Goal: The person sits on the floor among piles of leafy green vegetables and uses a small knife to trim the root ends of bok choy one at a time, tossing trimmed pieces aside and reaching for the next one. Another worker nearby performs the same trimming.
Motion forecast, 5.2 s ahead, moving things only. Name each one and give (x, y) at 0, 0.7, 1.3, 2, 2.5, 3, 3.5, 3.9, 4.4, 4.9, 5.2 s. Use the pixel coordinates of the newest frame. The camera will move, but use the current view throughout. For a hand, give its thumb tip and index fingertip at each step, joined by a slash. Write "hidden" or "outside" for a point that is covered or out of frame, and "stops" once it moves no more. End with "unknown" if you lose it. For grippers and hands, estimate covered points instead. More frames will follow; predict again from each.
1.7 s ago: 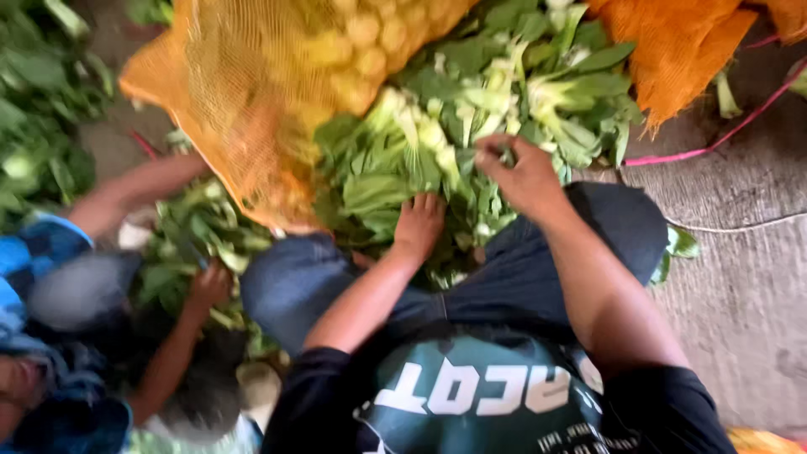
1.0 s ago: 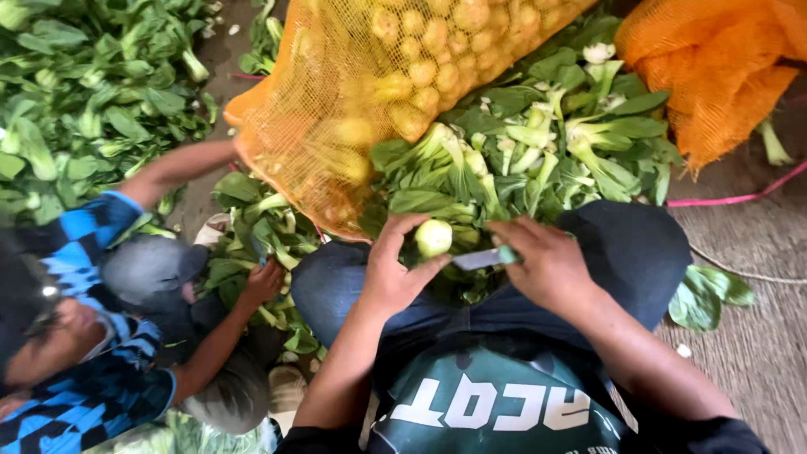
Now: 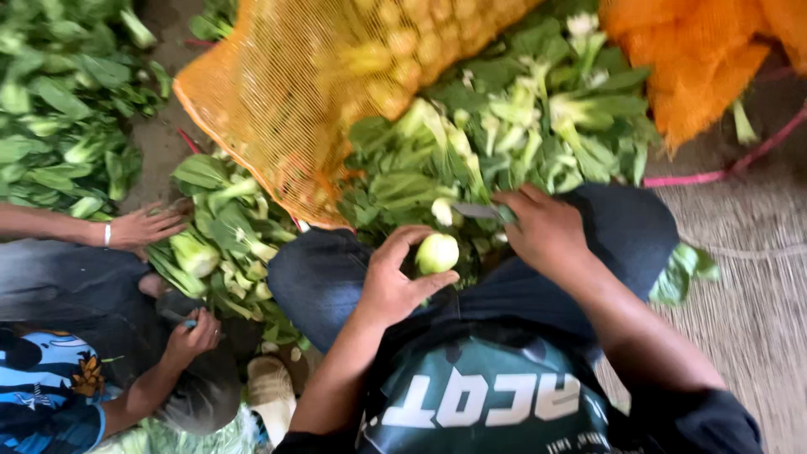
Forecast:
small knife with green handle: (487, 212) (539, 159) (546, 122) (536, 155) (479, 246) (465, 264) (493, 219) (492, 236) (497, 215) (519, 164) (510, 155)
small bok choy head: (436, 253) (520, 172) hidden hidden hidden hidden hidden hidden hidden hidden hidden
leafy bok choy head: hidden hidden hidden (399, 193) (431, 237) (453, 267) (457, 283) (443, 258) (467, 222) (498, 198) (363, 178)
left hand: (453, 276)/(432, 233) (482, 182)/(488, 176) (231, 111)/(231, 103) (447, 196)/(456, 174) (427, 255)/(419, 206) (457, 292)/(451, 234) (461, 303)/(455, 253) (445, 269)/(436, 216) (457, 219)/(443, 183) (467, 182)/(459, 160) (338, 163)/(356, 148)
right hand: (501, 225)/(491, 204) (513, 179)/(529, 141) (514, 139)/(521, 127) (515, 154)/(519, 139) (497, 250)/(485, 214) (499, 268)/(478, 229) (515, 239)/(502, 206) (470, 258)/(449, 211) (470, 238)/(469, 184) (496, 186)/(502, 169) (480, 169)/(482, 158)

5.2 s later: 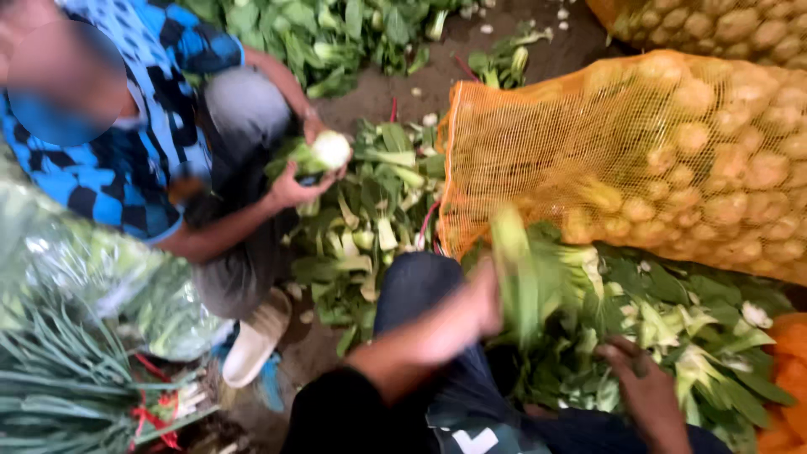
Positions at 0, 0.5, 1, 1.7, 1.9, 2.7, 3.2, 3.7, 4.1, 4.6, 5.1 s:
small knife with green handle: (638, 362) (684, 365) (741, 397) (669, 397) (633, 408) (594, 414) (615, 397) (704, 412) outside (637, 349) (650, 349)
long pale bok choy head: hidden hidden (568, 273) (598, 346) (589, 370) (587, 399) (568, 362) (669, 387) (717, 431) (535, 338) hidden
left hand: (519, 246)/(537, 247) (567, 256)/(568, 235) (564, 320)/(569, 298) (583, 380)/(593, 325) (589, 406)/(601, 344) (585, 436)/(597, 383) (576, 363)/(580, 333) (628, 390)/(643, 351) (598, 338)/(600, 327) (541, 308)/(552, 315) (523, 200)/(528, 187)
right hand: (606, 348)/(607, 340) (653, 359)/(669, 351) (719, 381)/(717, 372) (649, 386)/(650, 366) (610, 404)/(614, 372) (613, 438)/(622, 398) (595, 395)/(617, 365) (666, 398)/(703, 378) (780, 436)/(746, 407) (613, 351)/(614, 341) (623, 347)/(633, 335)

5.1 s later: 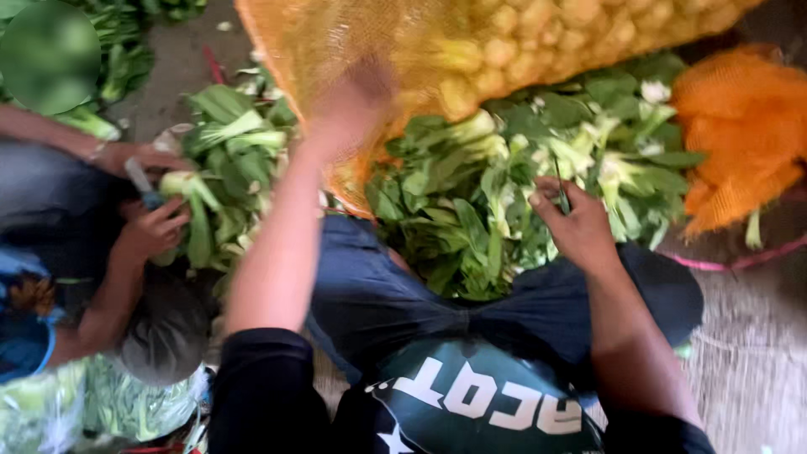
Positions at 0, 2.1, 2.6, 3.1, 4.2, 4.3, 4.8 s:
small knife with green handle: (561, 192) (568, 248) (615, 209) (573, 271) (612, 230) (590, 265) (524, 232)
thick bok choy head: hidden hidden (498, 191) (556, 212) (542, 239) (534, 235) (484, 198)
right hand: (537, 203)/(543, 185) (585, 251)/(603, 219) (616, 232)/(641, 208) (601, 288)/(611, 246) (607, 250)/(617, 216) (570, 276)/(578, 220) (525, 261)/(538, 213)

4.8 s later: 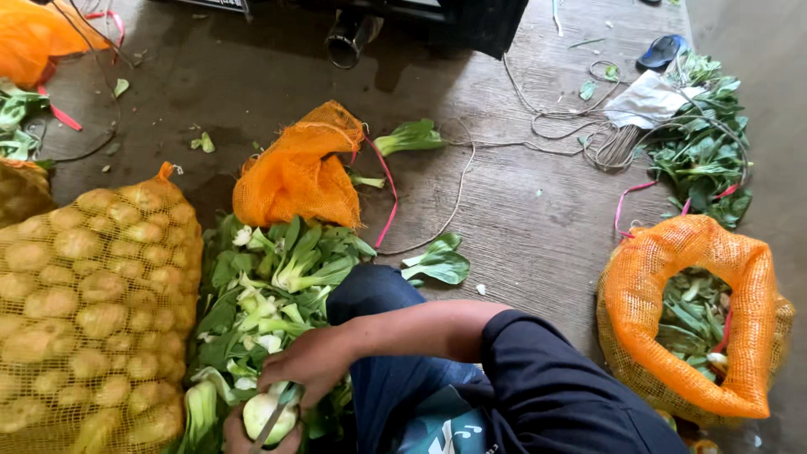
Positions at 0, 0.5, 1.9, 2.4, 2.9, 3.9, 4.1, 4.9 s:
small knife with green handle: (277, 411) (240, 380) (263, 361) (255, 359) (261, 437) (270, 382) (259, 403) (238, 392)
thick bok choy head: (267, 417) (194, 446) hidden hidden hidden hidden hidden hidden
round-based bok choy head: (199, 410) (199, 410) (187, 401) (184, 423) outside outside (246, 449) outside
left hand: (293, 420)/(242, 404) (222, 438)/(203, 440) (201, 413)/(187, 409) (212, 441)/(156, 439) (261, 451)/outside outside (285, 449)/(256, 429) outside
right hand: (309, 412)/(263, 394) (281, 364)/(241, 334) (255, 376)/(248, 367) (253, 373)/(245, 362) (280, 418)/(245, 415) (275, 397)/(261, 388) (268, 423)/(225, 423) (248, 407)/(219, 394)

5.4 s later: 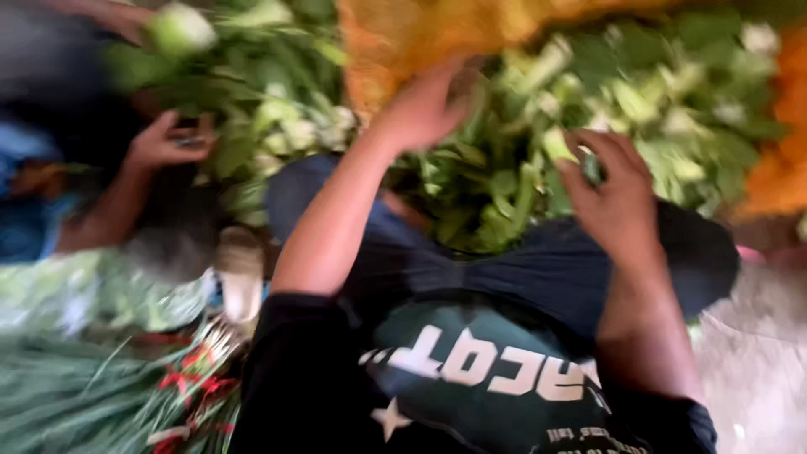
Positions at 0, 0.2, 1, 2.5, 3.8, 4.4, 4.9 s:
small knife with green handle: (589, 164) (582, 181) (581, 164) (533, 197) (599, 165) (569, 162) (639, 147)
light green bok choy head: hidden (456, 192) (499, 137) (507, 212) (488, 186) (506, 173) hidden
left hand: (464, 101)/(467, 63) (447, 199)/(449, 174) (446, 166)/(454, 116) (512, 218)/(517, 175) (492, 189)/(495, 150) (496, 147)/(503, 130) (419, 97)/(417, 84)
right hand: (566, 166)/(580, 138) (559, 182)/(574, 154) (539, 175)/(560, 125) (556, 218)/(551, 178) (568, 178)/(590, 138) (545, 161)/(554, 141) (599, 152)/(605, 138)

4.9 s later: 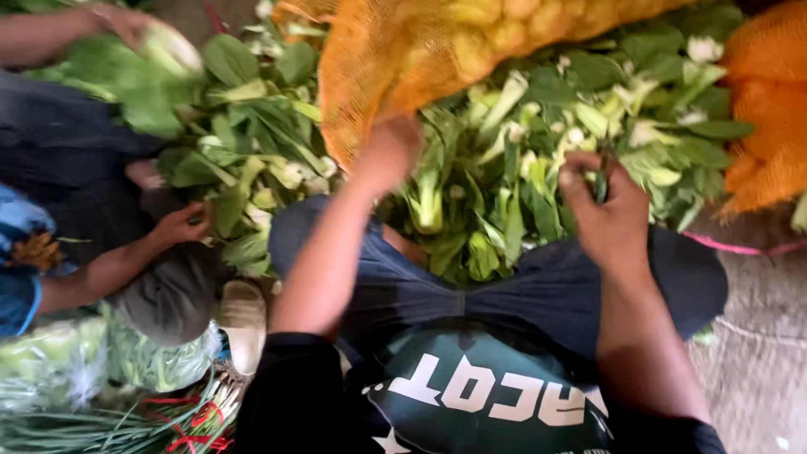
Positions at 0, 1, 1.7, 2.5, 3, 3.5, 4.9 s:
small knife with green handle: (604, 170) (508, 205) (492, 256) (541, 208) (553, 190) (551, 161) hidden
large bok choy head: (430, 189) (448, 209) (474, 235) (481, 243) (496, 187) (415, 172) hidden
left hand: (399, 143)/(396, 131) (474, 228)/(439, 172) (476, 259)/(469, 211) (491, 260)/(473, 215) (491, 221)/(477, 163) (358, 121)/(378, 108) (448, 235)/(433, 213)
right hand: (567, 179)/(572, 165) (485, 217)/(491, 176) (527, 266)/(514, 227) (559, 233)/(559, 207) (520, 202)/(535, 160) (539, 168)/(550, 128) (584, 167)/(590, 147)

